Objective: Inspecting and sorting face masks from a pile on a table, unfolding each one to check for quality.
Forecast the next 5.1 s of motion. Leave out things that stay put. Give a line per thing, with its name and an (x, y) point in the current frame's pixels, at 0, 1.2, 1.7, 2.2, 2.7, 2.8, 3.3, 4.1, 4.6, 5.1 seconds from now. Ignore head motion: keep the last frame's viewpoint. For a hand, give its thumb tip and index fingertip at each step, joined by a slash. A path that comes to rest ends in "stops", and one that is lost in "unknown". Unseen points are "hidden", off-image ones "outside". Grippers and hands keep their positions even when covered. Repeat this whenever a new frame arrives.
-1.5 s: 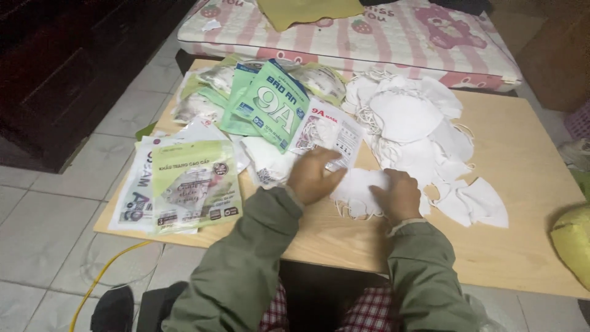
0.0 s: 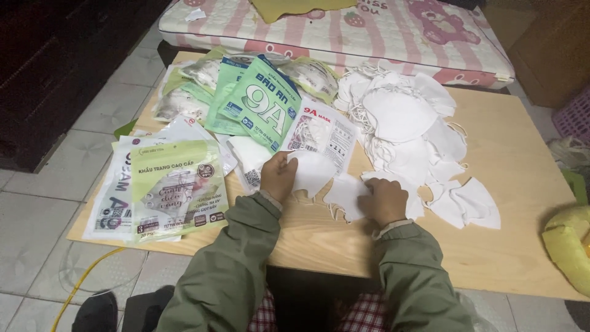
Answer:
stack of white face masks: (312, 172) (326, 188) (320, 185) (320, 187) (317, 183) (317, 182) (320, 190) (322, 192) (319, 189) (316, 192)
white face mask: (348, 196) (329, 190) hidden hidden hidden hidden hidden hidden hidden hidden
white face mask: hidden (390, 191) (390, 191) (380, 188) (373, 181) (358, 181) (320, 188) hidden hidden hidden
left hand: (293, 159)/(297, 156) (308, 167)/(314, 163) (300, 163)/(306, 161) (301, 162)/(307, 162) (298, 161)/(303, 161) (299, 162)/(304, 161) (308, 167)/(314, 167) (315, 171)/(319, 167) (305, 168)/(303, 144) (303, 170)/(312, 160)
right hand: (363, 201)/(369, 187) (346, 180)/(342, 180) (389, 191)/(413, 178) (384, 191)/(409, 174) (382, 177)/(391, 163) (366, 179)/(374, 159) (325, 196)/(337, 163) (318, 198)/(332, 163) (386, 191)/(411, 178) (401, 176)/(406, 168)

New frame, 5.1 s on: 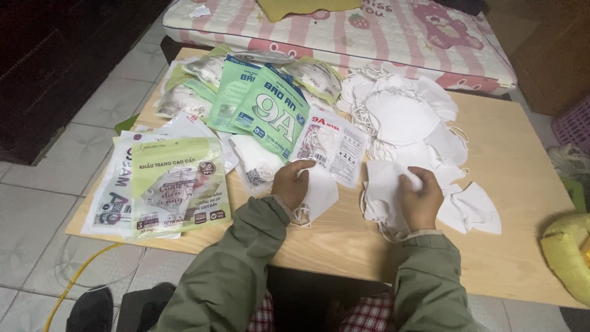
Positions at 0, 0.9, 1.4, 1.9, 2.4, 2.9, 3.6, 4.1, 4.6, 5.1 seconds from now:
stack of white face masks: (318, 194) (321, 191) (322, 195) (320, 194) (326, 201) (320, 195) (320, 198) (320, 198) (319, 199) (324, 205)
white face mask: hidden (380, 196) (382, 197) (379, 182) (330, 199) hidden hidden hidden hidden hidden
white face mask: hidden hidden hidden hidden (390, 198) (390, 198) (381, 197) (380, 199) (382, 194) (336, 203)
left hand: (305, 171)/(315, 161) (306, 167)/(302, 144) (309, 171)/(318, 165) (310, 161)/(312, 160) (322, 172)/(322, 172) (306, 169)/(307, 150) (307, 174)/(316, 166) (309, 173)/(316, 165) (309, 173)/(317, 167) (328, 174)/(325, 174)
right hand: (404, 180)/(409, 172) (385, 192)/(400, 181) (387, 199)/(401, 189) (397, 177)/(398, 173) (340, 187)/(338, 186) (390, 197)/(406, 187) (396, 197)/(407, 186) (397, 201)/(404, 194) (403, 185)/(402, 182) (348, 186)/(351, 181)

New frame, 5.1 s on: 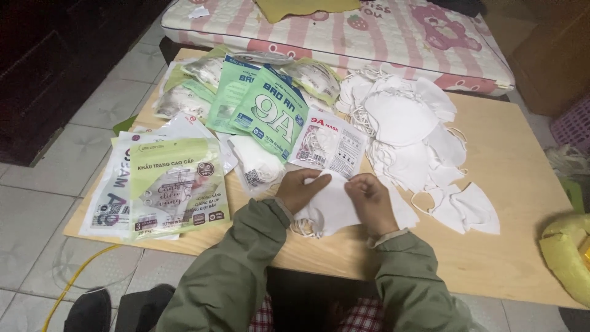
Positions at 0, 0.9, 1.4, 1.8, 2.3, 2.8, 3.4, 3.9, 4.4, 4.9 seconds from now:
white face mask: hidden (377, 200) (374, 201) (372, 202) (372, 202) (380, 187) (342, 199) (332, 207) hidden hidden
left hand: (326, 174)/(323, 174) (308, 178)/(319, 172) (309, 178)/(320, 173) (309, 175)/(321, 170) (310, 176)/(321, 171) (309, 175)/(319, 171) (326, 168)/(323, 174) (328, 179)/(323, 180) (316, 174)/(316, 173) (315, 176)/(315, 173)
right hand: (347, 186)/(349, 182) (391, 201)/(404, 190) (385, 199)/(393, 193) (381, 202)/(392, 193) (383, 204)/(390, 198) (394, 186)/(398, 184) (356, 189)/(362, 183) (337, 200)/(341, 181) (357, 197)/(360, 188) (379, 206)/(390, 193)

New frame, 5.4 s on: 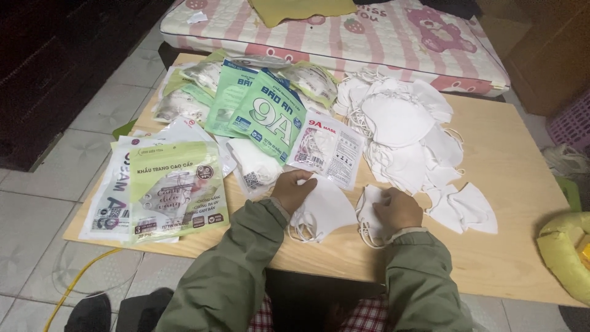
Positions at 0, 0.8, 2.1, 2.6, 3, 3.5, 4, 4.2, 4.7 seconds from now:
white face mask: (372, 208) (372, 209) (359, 195) (328, 204) hidden hidden hidden hidden hidden
white face mask: hidden hidden hidden (379, 206) (379, 206) (371, 206) (327, 201) hidden hidden
left hand: (312, 177)/(312, 175) (313, 179)/(314, 177) (308, 174)/(310, 174) (320, 184)/(314, 182) (310, 174)/(308, 174) (312, 174)/(311, 174) (325, 178)/(321, 179) (329, 176)/(323, 181) (315, 181)/(309, 176)
right hand: (377, 208)/(384, 196) (382, 204)/(391, 194) (375, 178)/(369, 178) (337, 189)/(336, 189) (366, 214)/(375, 197) (381, 203)/(380, 193) (332, 195)/(337, 183) (327, 198)/(330, 186) (346, 211)/(342, 171)

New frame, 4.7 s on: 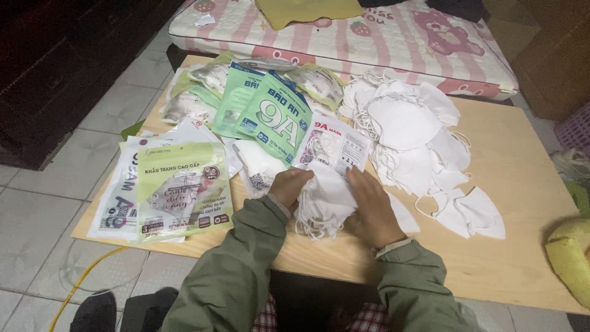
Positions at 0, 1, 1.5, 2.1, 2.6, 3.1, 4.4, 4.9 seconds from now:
left hand: (322, 183)/(315, 177) (326, 164)/(321, 173) (320, 163)/(319, 172) (316, 162)/(322, 175) (317, 163)/(325, 181) (311, 160)/(321, 174) (322, 166)/(323, 178) (340, 209)/(327, 183)
right hand: (353, 212)/(349, 172) (323, 227)/(344, 186) (323, 213)/(343, 171) (319, 209)/(334, 186) (325, 212)/(338, 189) (324, 208)/(334, 200) (324, 209)/(330, 201) (326, 213)/(331, 200)

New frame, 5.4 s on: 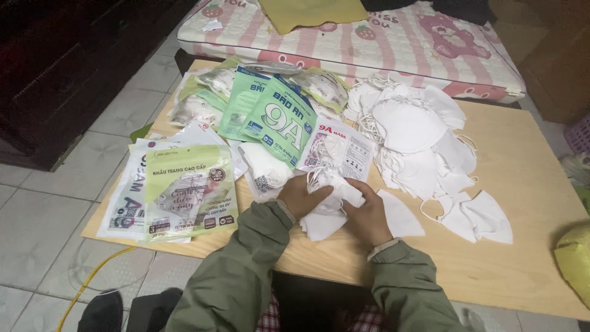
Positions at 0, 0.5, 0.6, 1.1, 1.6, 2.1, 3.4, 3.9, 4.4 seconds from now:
stack of white face masks: (330, 203) (332, 204) (331, 199) (332, 191) stops
left hand: (327, 188)/(324, 183) (334, 191)/(324, 180) (330, 180)/(323, 177) (328, 169)/(301, 172) (327, 169)/(312, 176) (322, 170)/(308, 176) (324, 170)/(302, 174) (324, 171)/(305, 175) (329, 170)/(308, 176)
right hand: (341, 204)/(346, 180) (335, 197)/(345, 180) (348, 188)/(350, 174) (367, 182)/(349, 183) (367, 184)/(348, 187) (347, 194)/(363, 167) (351, 194)/(353, 177) (350, 196)/(350, 188) (349, 196)/(357, 170)

